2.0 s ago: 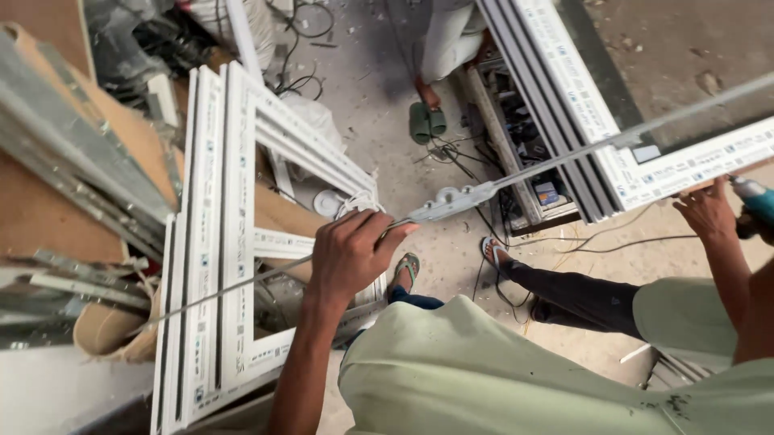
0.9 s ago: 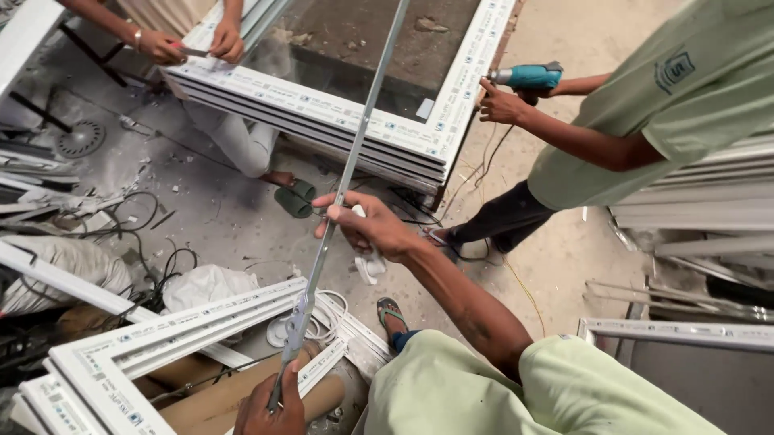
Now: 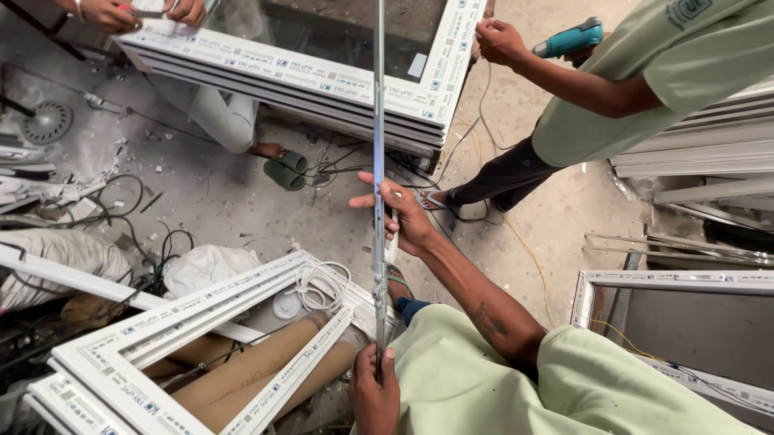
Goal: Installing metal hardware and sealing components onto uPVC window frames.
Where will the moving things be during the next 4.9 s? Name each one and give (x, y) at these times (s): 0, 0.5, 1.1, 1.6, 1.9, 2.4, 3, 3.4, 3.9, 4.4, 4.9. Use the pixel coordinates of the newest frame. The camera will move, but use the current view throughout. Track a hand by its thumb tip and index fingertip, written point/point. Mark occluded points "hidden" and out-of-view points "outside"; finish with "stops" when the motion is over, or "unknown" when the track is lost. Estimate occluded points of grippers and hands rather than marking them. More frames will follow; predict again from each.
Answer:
long metal locking rod with gearbox: (379, 248) (355, 267) (341, 272) (351, 278) (350, 277) (350, 281) (366, 273) (362, 270) (363, 276) (359, 263) (353, 287)
white window handle: (392, 245) (369, 268) (378, 310) (374, 263) (375, 279) (377, 306) (380, 342) (385, 298) (382, 288) (384, 292) (371, 301)
left hand: (389, 353)/(377, 348) (364, 322)/(374, 316) (334, 319)/(359, 327) (349, 317)/(365, 317) (369, 327)/(359, 320) (347, 324)/(362, 326) (372, 330)/(373, 324) (367, 320)/(369, 318) (367, 329)/(367, 312) (356, 349)/(359, 316) (349, 358)/(348, 305)
right hand: (386, 185)/(361, 176) (352, 207)/(332, 202) (377, 224)/(366, 246) (354, 244)/(353, 262) (334, 371)/(360, 353) (350, 272)/(360, 286) (365, 306)/(377, 312) (373, 233)/(377, 258) (370, 234)/(372, 257) (359, 283)/(367, 299) (364, 262)/(372, 287)

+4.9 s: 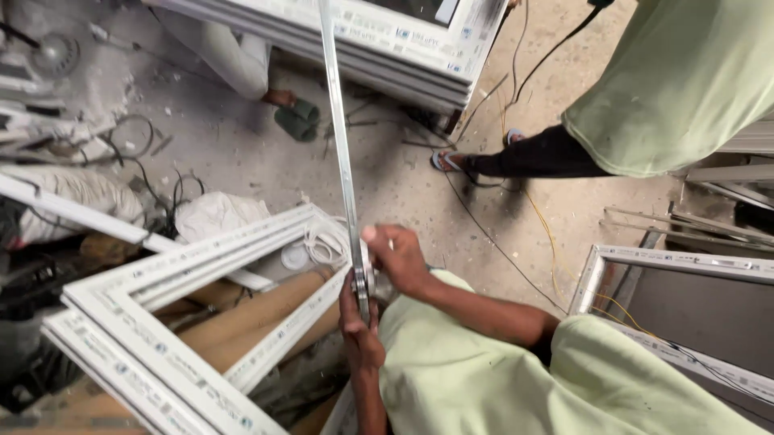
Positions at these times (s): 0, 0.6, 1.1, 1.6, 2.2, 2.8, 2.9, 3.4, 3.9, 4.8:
long metal locking rod with gearbox: (357, 254) (356, 260) (363, 235) (363, 235) (391, 261) (370, 257) (372, 255) (382, 260) (378, 258) (384, 261)
white window handle: (375, 271) (380, 265) (388, 265) (384, 246) (414, 260) (388, 278) (394, 279) (406, 278) (399, 269) (407, 255)
left hand: (348, 327)/(351, 270) (358, 306)/(363, 279) (351, 302)/(365, 271) (371, 279)/(366, 266) (391, 284)/(380, 271) (374, 299)/(370, 284) (374, 299)/(372, 284) (376, 295)/(372, 274) (379, 293)/(371, 273) (391, 289)/(377, 281)
right hand: (370, 231)/(376, 257) (364, 204)/(368, 233) (368, 268)/(380, 274) (368, 206)/(377, 229) (407, 220)/(408, 213) (382, 220)/(384, 239) (384, 219)/(387, 240) (429, 269)/(419, 266) (412, 239)/(408, 253) (388, 213)/(386, 234)

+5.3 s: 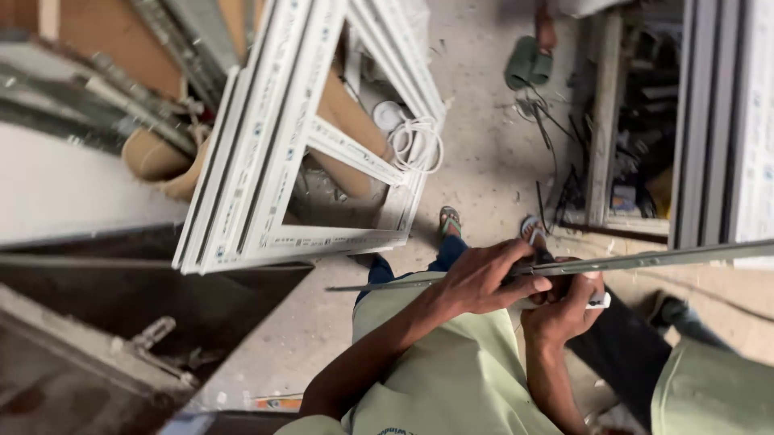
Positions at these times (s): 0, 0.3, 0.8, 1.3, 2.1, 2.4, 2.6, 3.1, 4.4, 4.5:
long metal locking rod with gearbox: (559, 268) (577, 242) (520, 186) (496, 187) (565, 213) (568, 197) (570, 207) (553, 210) stops
white window handle: (574, 302) (613, 272) (565, 226) (565, 223) (588, 222) (561, 219) (559, 221) (560, 226) (589, 229) (588, 230)
left hand: (542, 282)/(525, 258) (567, 253)/(545, 245) (522, 225)/(523, 232) (504, 226)/(498, 232) (552, 229)/(538, 236) (535, 228)/(526, 213) (541, 228)/(529, 211) (541, 230)/(527, 214) (529, 213)/(527, 203) (528, 214)/(527, 203)
right hand: (589, 268)/(561, 264) (602, 236)/(596, 232) (561, 233)/(536, 216) (572, 203)/(557, 208) (570, 216)/(567, 211) (545, 218)/(542, 211) (546, 218)/(543, 212) (545, 222)/(542, 213) (576, 215)/(575, 208) (578, 214)/(577, 208)

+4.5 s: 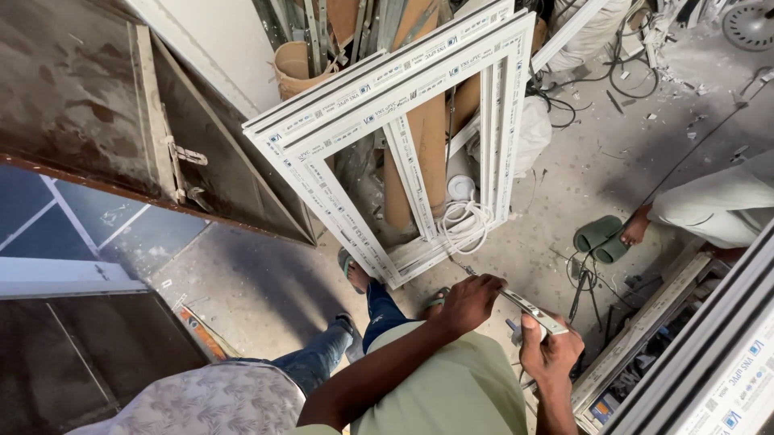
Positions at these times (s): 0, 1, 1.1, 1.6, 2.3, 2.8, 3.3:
long metal locking rod with gearbox: (514, 298) (511, 291) (511, 291) (507, 293) (552, 294) (554, 297) (556, 271)
white window handle: (522, 332) hidden hidden (520, 328) (577, 312) (563, 336) (547, 298)
left hand: (495, 292)/(502, 285) (491, 287)/(495, 281) (490, 288)/(494, 282) (484, 285)/(487, 278) (441, 129)/(443, 122) outside outside
right hand: (527, 314)/(531, 311) (530, 304)/(532, 307) (529, 301)/(534, 307) (528, 306)/(526, 308) (574, 301)/(569, 301) (622, 331)/(617, 334) (604, 294)/(589, 300)

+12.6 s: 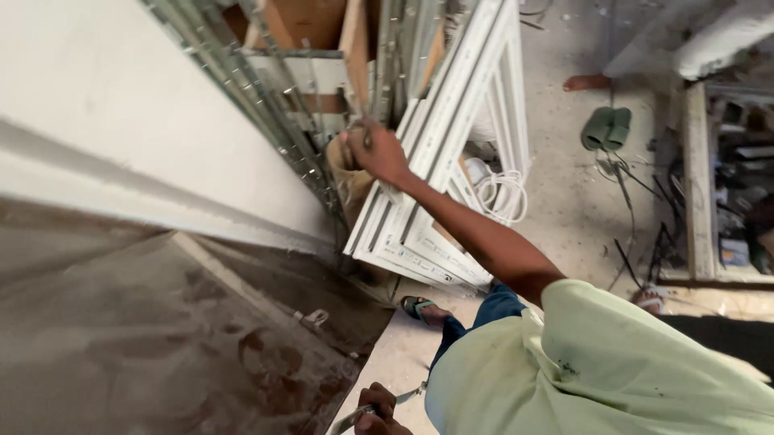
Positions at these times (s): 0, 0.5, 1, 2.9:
white window handle: (389, 187) hidden hidden outside
long metal locking rod: (381, 407) (459, 314) (562, 191) hidden
right hand: (345, 140)/(358, 136) (451, 310)/(440, 297) (549, 326)/(529, 326) outside

